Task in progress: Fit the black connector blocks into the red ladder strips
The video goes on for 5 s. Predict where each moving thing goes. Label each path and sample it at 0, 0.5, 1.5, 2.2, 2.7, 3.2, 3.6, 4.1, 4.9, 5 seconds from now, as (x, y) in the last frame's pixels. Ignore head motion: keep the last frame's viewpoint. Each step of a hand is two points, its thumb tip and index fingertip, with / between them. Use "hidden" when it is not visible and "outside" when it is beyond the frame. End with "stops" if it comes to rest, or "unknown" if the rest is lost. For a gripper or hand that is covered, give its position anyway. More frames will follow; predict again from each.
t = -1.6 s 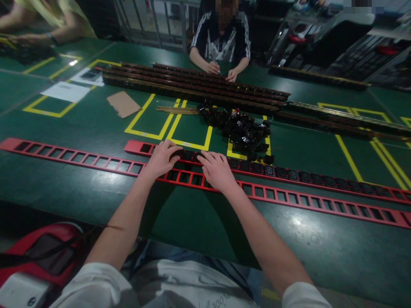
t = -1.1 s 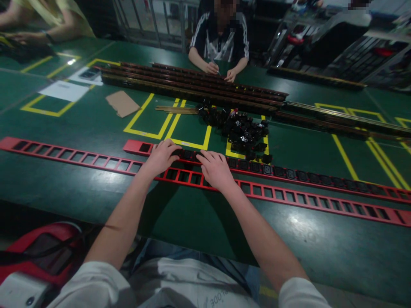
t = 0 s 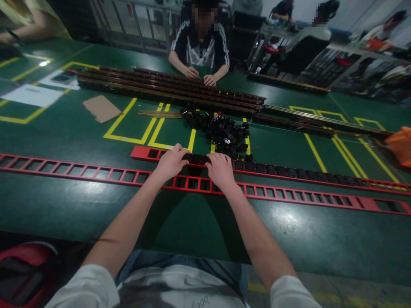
black connector block: hidden hidden hidden hidden hidden (217, 134) (202, 154) (189, 158) (170, 156) (170, 156)
left hand: (186, 160)/(189, 153) (186, 160)/(190, 153) (186, 158)/(189, 156) (185, 156)/(189, 156) (185, 156)/(189, 156) (184, 157)/(188, 157) (186, 162)/(188, 157) (189, 165)/(187, 156) (175, 161)/(174, 152) (174, 161)/(174, 151)
right hand: (208, 162)/(206, 156) (207, 162)/(205, 155) (204, 164)/(205, 158) (205, 160)/(205, 157) (214, 140)/(215, 136) (215, 141)/(212, 132) (202, 159)/(199, 152) (198, 162)/(194, 159) stops

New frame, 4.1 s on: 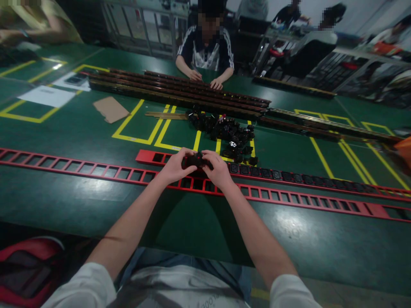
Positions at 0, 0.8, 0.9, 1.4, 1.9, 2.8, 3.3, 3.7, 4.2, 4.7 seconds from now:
black connector block: (195, 160) (176, 158) (176, 157) (178, 160) stops
left hand: (194, 167)/(193, 158) (181, 162)/(180, 153) (180, 162)/(180, 152) (182, 164)/(184, 155) stops

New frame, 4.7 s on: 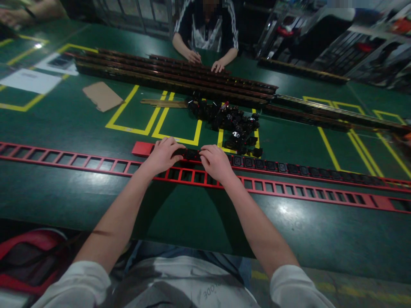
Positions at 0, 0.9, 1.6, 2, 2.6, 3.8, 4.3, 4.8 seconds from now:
black connector block: hidden hidden hidden hidden hidden (217, 122) (199, 136) (187, 150)
left hand: (181, 156)/(184, 149) (182, 156)/(185, 149) (181, 156)/(185, 149) (183, 157)/(190, 149) (181, 154)/(185, 149) (160, 144)/(166, 135) (177, 146)/(177, 131) (180, 154)/(190, 139)
right hand: (202, 156)/(196, 156) (192, 165)/(184, 157) (194, 163)/(186, 159) (194, 162)/(187, 158) (196, 163)/(186, 155) (214, 134)/(210, 122) (199, 143)/(199, 133) (193, 150)/(187, 141)

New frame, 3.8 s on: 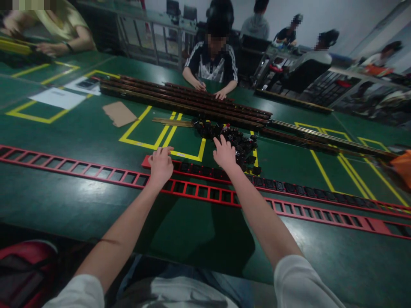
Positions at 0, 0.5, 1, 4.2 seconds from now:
black connector block: (219, 141) (204, 153) (192, 166) (172, 160)
left hand: (167, 158)/(173, 151) (183, 161)/(185, 148) (185, 169)/(196, 155) (175, 165)/(176, 157)
right hand: (216, 152)/(213, 140) (203, 159)/(203, 151) (197, 166)/(192, 157) (196, 161)/(196, 147)

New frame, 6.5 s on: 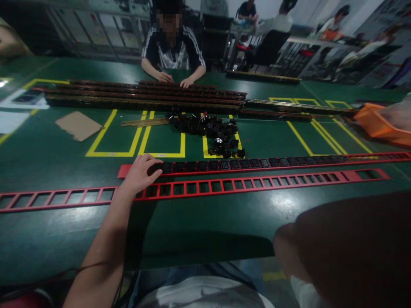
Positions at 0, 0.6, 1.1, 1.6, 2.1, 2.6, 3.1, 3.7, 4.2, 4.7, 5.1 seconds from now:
black connector block: hidden hidden hidden hidden (184, 120) (182, 136) (146, 153) (141, 157) (141, 159) (136, 156) (130, 158)
left hand: (164, 168)/(166, 163) (164, 171)/(165, 163) (162, 170)/(165, 163) (164, 171)/(164, 163) (193, 136)/(191, 121) (179, 141)/(184, 136) (148, 158)/(148, 144) (137, 163)/(140, 147) (140, 162)/(146, 151) (138, 162)/(137, 150) (138, 162)/(131, 150)

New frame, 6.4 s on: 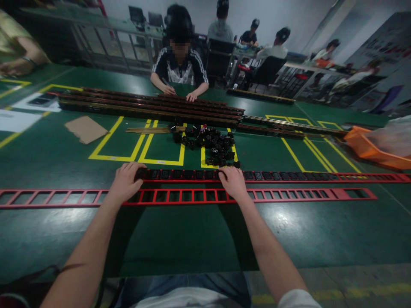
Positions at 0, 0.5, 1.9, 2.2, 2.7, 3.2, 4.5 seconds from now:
red ladder strip with black blocks: (250, 176) (250, 176) (249, 176) (233, 175) (224, 175) (217, 173) (176, 173)
black connector block: (141, 173) (141, 174) hidden (114, 174) (81, 173) (63, 172) outside
left hand: (140, 177)/(145, 169) (141, 171)/(146, 169) (147, 171)/(149, 165) (153, 173)/(154, 166) (150, 171)/(150, 169) stops
right hand: (221, 171)/(218, 170) (221, 171)/(218, 169) (217, 182)/(215, 170) (196, 182)/(196, 171) (199, 182)/(199, 169) (204, 181)/(202, 171) (167, 180)/(170, 172)

